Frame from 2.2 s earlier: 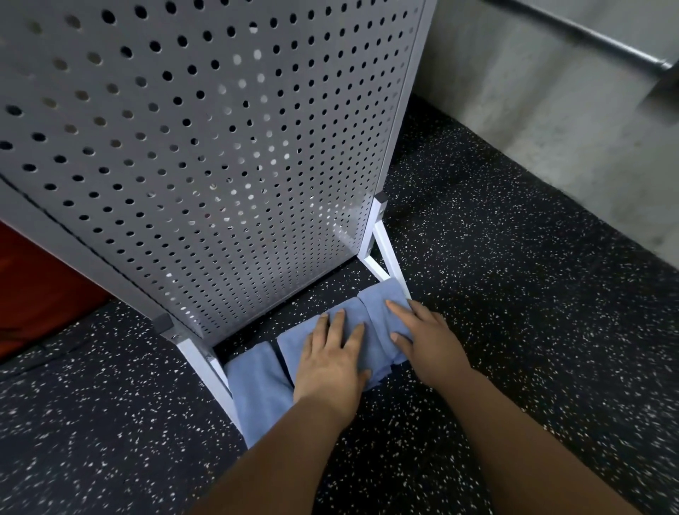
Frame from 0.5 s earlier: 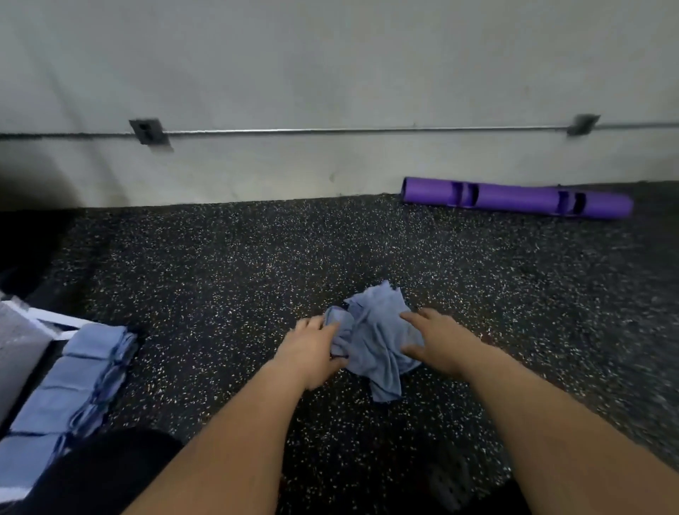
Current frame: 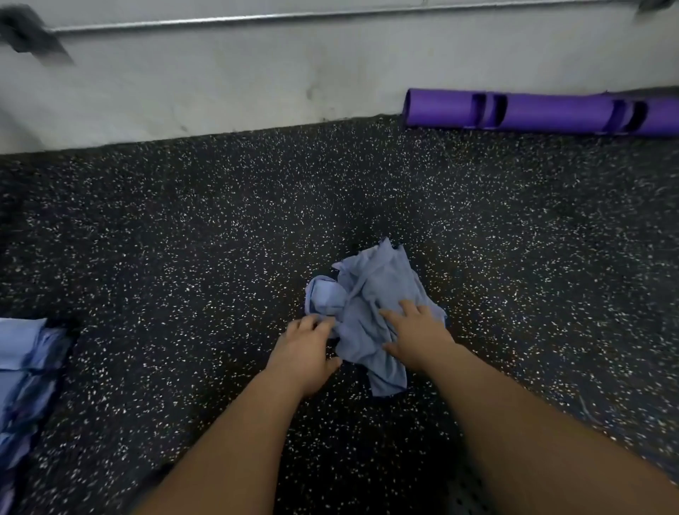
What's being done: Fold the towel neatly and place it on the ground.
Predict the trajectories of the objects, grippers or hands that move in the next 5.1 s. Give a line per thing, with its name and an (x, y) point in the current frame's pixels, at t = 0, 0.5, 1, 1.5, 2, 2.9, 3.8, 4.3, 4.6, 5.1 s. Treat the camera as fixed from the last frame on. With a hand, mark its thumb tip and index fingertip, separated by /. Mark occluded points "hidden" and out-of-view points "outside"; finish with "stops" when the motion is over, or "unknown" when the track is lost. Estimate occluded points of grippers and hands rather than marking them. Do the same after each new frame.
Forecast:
blue microfiber towel: (382, 303) (377, 303) (379, 303) (389, 323) outside (199, 302) (223, 312) (218, 317) (183, 299) (218, 362)
left hand: (340, 355)/(334, 315) (345, 338)/(336, 302) (336, 330)/(329, 288) (335, 324)/(332, 236) outside (103, 247)/(99, 210) outside outside outside (94, 288)/(79, 225)
right hand: (383, 343)/(382, 307) (377, 316)/(379, 301) (416, 268)/(407, 262) (429, 230)/(425, 231) (319, 380)/(290, 410) (185, 209)/(196, 243) (282, 176)/(270, 179) (301, 187)/(277, 168) (261, 222)/(206, 168) (193, 220)/(146, 183)

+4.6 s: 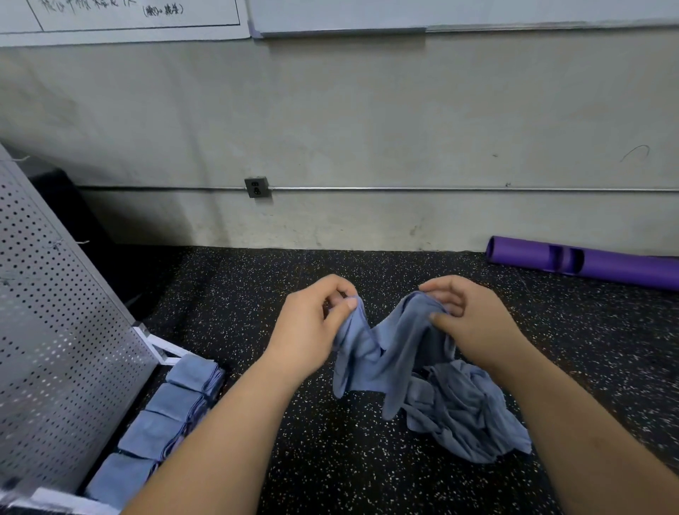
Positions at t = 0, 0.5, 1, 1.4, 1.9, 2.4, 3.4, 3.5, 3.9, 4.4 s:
blue microfiber towel: (393, 350) (409, 386) (378, 378) (390, 375) (392, 377) (373, 376) (381, 380) (378, 382) (389, 392) (402, 341)
left hand: (352, 300)/(357, 300) (382, 334)/(394, 310) (389, 320)/(380, 315) (377, 317)/(372, 306) (389, 321)/(390, 314) (386, 315)/(379, 306) (383, 320)/(385, 322) (385, 322)/(386, 325) (388, 321)/(388, 325) (359, 337)/(356, 325)
right hand: (439, 320)/(424, 294) (412, 314)/(405, 297) (387, 322)/(388, 300) (403, 313)/(404, 306) (400, 301)/(404, 298) (392, 313)/(386, 303) (386, 329)/(393, 319) (390, 331)/(393, 323) (396, 324)/(392, 319) (441, 273)/(436, 266)

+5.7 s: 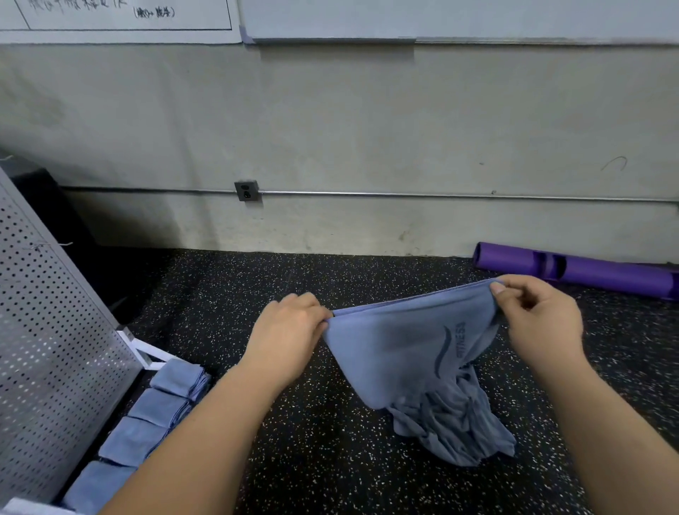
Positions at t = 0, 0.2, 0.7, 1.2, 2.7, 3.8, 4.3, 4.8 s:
blue microfiber towel: (405, 342) (395, 340) (382, 331) (382, 332) (357, 327) (347, 341) (360, 331) (371, 343)
left hand: (327, 317)/(333, 315) (306, 298)/(312, 296) (295, 291)/(293, 292) (289, 286)/(287, 274) (278, 267)/(272, 270) (275, 272)/(273, 275) (287, 276)/(282, 279) (291, 275)/(287, 277)
right hand: (497, 286)/(494, 285) (482, 290)/(479, 286) (479, 279)/(474, 276) (470, 290)/(471, 288) (455, 296)/(449, 284) (455, 301)/(448, 300) (468, 291)/(460, 290) (456, 291)/(452, 287)

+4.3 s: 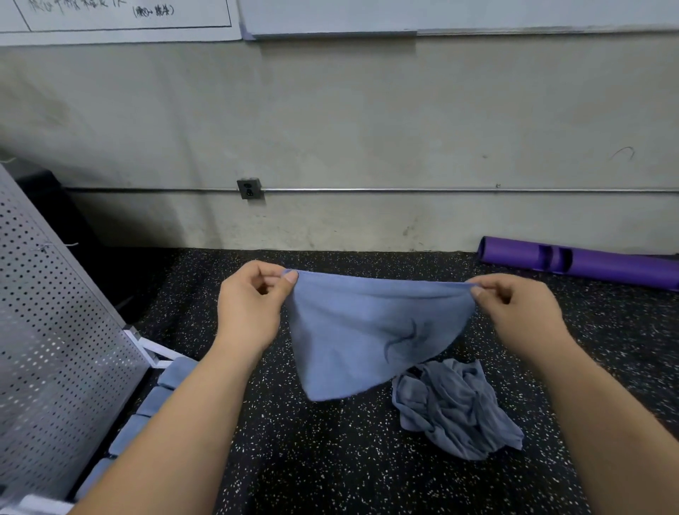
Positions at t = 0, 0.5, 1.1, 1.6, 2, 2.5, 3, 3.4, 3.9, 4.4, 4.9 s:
blue microfiber towel: (366, 327) (377, 339) (380, 389) (345, 330) (329, 336) (320, 335) (349, 363) (373, 355) (377, 329) (378, 353) (384, 325)
left hand: (292, 273)/(287, 276) (296, 272)/(292, 274) (388, 322)/(390, 313) (339, 278)/(338, 269) (320, 265)/(320, 261) (318, 265)/(317, 262) (362, 304)/(362, 295) (309, 284)/(308, 279) (299, 279)/(297, 281) (287, 281)/(287, 281) (307, 276)/(302, 269)
right hand: (474, 285)/(466, 285) (463, 286)/(458, 281) (393, 314)/(403, 304) (390, 351)/(389, 336) (377, 374)/(381, 367) (344, 338)/(358, 324) (366, 307)/(365, 293) (447, 284)/(445, 284) (453, 281)/(457, 283) (465, 279)/(461, 288) (458, 276)/(457, 286)

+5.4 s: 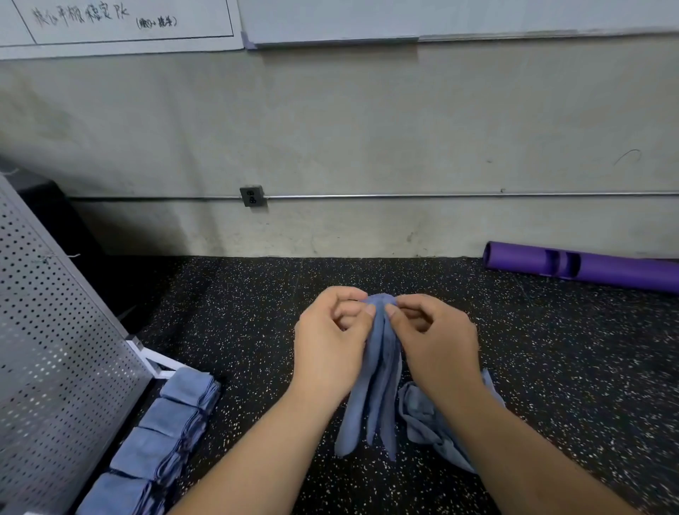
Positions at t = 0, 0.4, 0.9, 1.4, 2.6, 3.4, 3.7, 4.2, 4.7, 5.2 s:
blue microfiber towel: (375, 374) (378, 365) (375, 381) (377, 390) (368, 308) (384, 407) (391, 361) (396, 391) (376, 368) (367, 371)
left hand: (368, 308)/(365, 299) (367, 307)/(367, 301) (359, 324)/(376, 298) (368, 317)/(373, 310) (258, 275)/(261, 260) (400, 335)/(403, 308) (395, 324)/(397, 307) (387, 323)/(397, 317) (366, 303)/(374, 314) (363, 297)/(375, 304)
right hand: (391, 309)/(390, 308) (389, 312)/(386, 303) (376, 322)/(380, 301) (378, 327)/(389, 314) (462, 281)/(470, 259) (418, 331)/(414, 311) (410, 324)/(406, 305) (412, 323)/(412, 314) (401, 324)/(400, 320) (393, 321)/(392, 310)

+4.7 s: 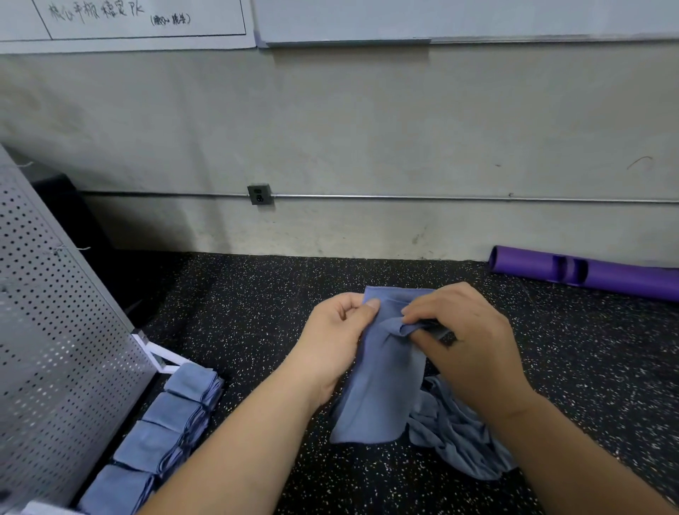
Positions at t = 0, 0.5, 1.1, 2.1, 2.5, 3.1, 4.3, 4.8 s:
blue microfiber towel: (384, 370) (376, 372) (390, 380) (401, 381) (387, 353) (375, 352) (394, 353) (398, 348)
left hand: (376, 303)/(383, 315) (373, 298)/(384, 305) (385, 310)/(389, 312) (383, 308)/(397, 311) (375, 305)/(381, 296) (353, 298)/(361, 289) (360, 302)/(362, 302) (353, 289)/(359, 292)
right hand: (410, 325)/(410, 322) (402, 323)/(402, 312) (405, 326)/(401, 316) (409, 319)/(404, 308) (420, 322)/(421, 301) (428, 323)/(430, 321) (435, 317)/(439, 296) (445, 305)/(448, 283)

